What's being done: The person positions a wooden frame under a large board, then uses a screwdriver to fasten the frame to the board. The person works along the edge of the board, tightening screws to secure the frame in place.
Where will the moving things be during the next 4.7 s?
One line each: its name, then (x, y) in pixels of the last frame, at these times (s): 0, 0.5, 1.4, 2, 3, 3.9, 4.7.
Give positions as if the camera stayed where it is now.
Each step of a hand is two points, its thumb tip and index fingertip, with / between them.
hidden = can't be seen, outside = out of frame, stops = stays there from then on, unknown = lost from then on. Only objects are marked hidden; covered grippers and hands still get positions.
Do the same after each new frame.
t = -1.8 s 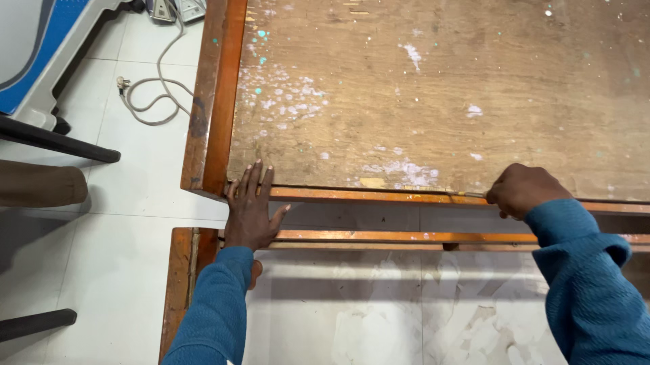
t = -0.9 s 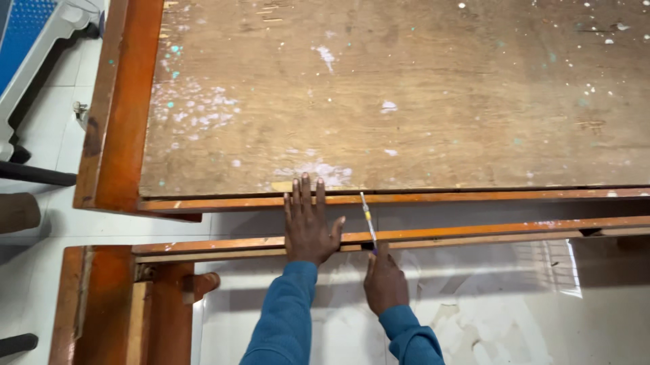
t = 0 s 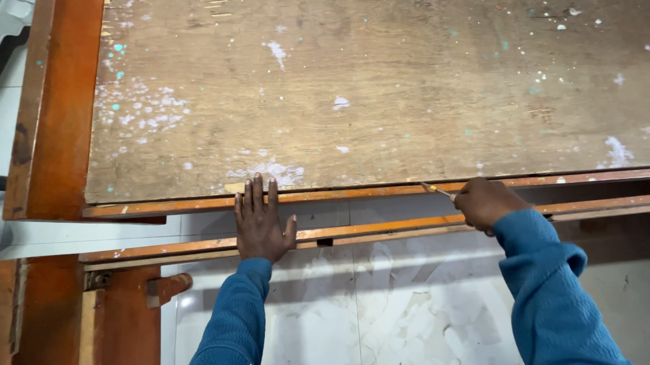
screwdriver with yellow band and blue handle: (452, 197) (438, 211) (463, 176) (433, 217) (527, 197) (522, 205) (548, 185)
left hand: (293, 217)/(272, 179) (295, 214)/(273, 176) (294, 215)/(275, 177) (392, 205)/(363, 179) (396, 202)/(378, 169) (411, 199)/(393, 166) (416, 198)/(399, 164)
right hand: (460, 201)/(467, 213) (442, 237)/(444, 242) (469, 173)/(477, 185) (435, 242)/(441, 238) (534, 202)/(542, 211) (524, 222)/(532, 223) (557, 190)/(552, 187)

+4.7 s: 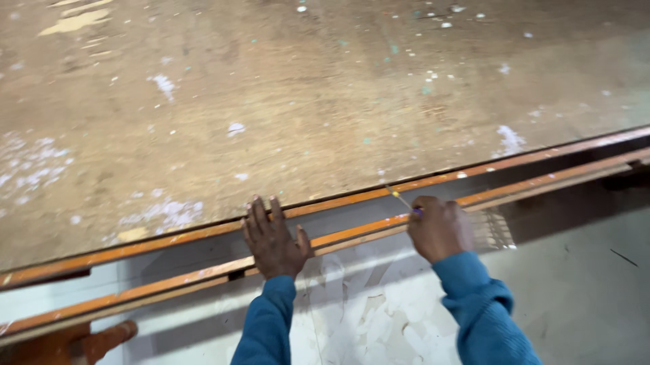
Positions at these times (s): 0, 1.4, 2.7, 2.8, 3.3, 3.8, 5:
screwdriver with yellow band and blue handle: (408, 206) (420, 201) (408, 186) (409, 188) (405, 204) (426, 228) (514, 193)
left hand: (298, 228)/(273, 196) (371, 205)/(344, 179) (363, 211)/(338, 180) (362, 211)/(335, 181) (372, 215)/(341, 182) (399, 239)/(347, 183) (403, 231)/(358, 178)
right hand: (415, 211)/(413, 207) (424, 204)/(426, 197) (420, 176)/(410, 180) (413, 178)/(410, 183) (416, 208)/(411, 209) (433, 243)/(428, 238) (519, 209)/(513, 202)

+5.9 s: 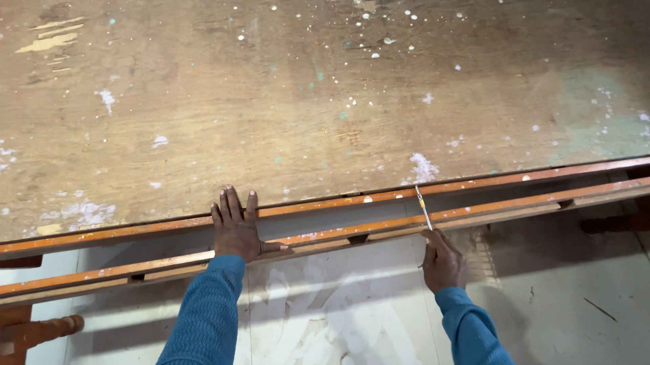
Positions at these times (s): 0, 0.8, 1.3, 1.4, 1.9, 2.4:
screwdriver with yellow band and blue handle: (428, 220) (451, 202) (479, 195) (507, 184) (494, 186) (530, 182)
left hand: (288, 249)/(250, 192) (413, 226)/(376, 162) (414, 226)/(378, 163) (414, 227)/(379, 165) (419, 222)/(378, 161) (418, 221)/(381, 161)
right hand: (428, 244)/(422, 236) (463, 219)/(454, 212) (496, 208)/(486, 203) (523, 197)/(511, 195) (494, 199)/(490, 190) (539, 191)/(540, 184)

